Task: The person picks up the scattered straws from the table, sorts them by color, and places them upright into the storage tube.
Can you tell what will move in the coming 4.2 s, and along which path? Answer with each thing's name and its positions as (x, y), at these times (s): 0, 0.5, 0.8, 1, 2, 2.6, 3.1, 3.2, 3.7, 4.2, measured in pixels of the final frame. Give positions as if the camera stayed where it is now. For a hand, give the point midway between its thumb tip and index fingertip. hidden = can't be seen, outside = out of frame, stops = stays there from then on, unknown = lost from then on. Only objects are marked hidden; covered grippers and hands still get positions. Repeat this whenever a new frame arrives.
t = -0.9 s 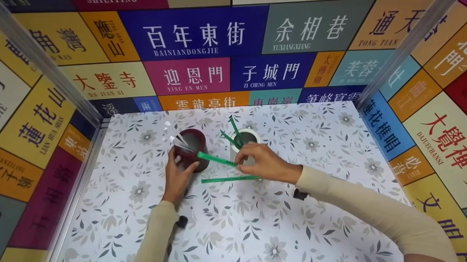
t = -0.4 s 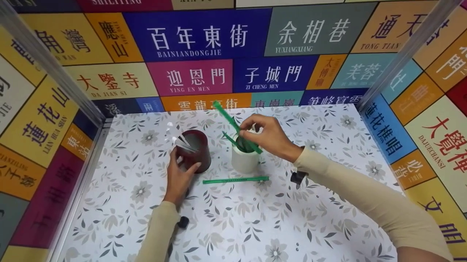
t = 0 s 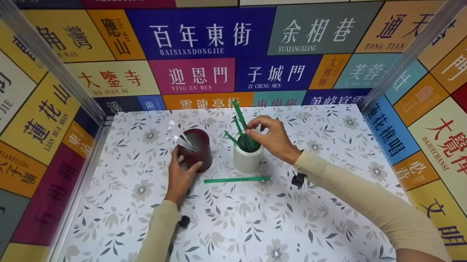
green straw: (243, 125) (248, 137) (241, 138) hidden hidden hidden hidden hidden hidden hidden
green straw: (237, 180) (237, 180) (237, 180) (237, 180) (235, 180) (234, 180) (247, 191) (251, 193) (269, 181) hidden
left hand: (196, 149) (196, 149) (196, 149) (196, 149) (195, 150) (229, 164) (242, 152) (244, 151) (246, 148) unknown
right hand: (252, 127) (257, 141) (255, 147) (251, 156) (242, 181) (243, 181) (262, 188) (264, 189) (277, 180) unknown

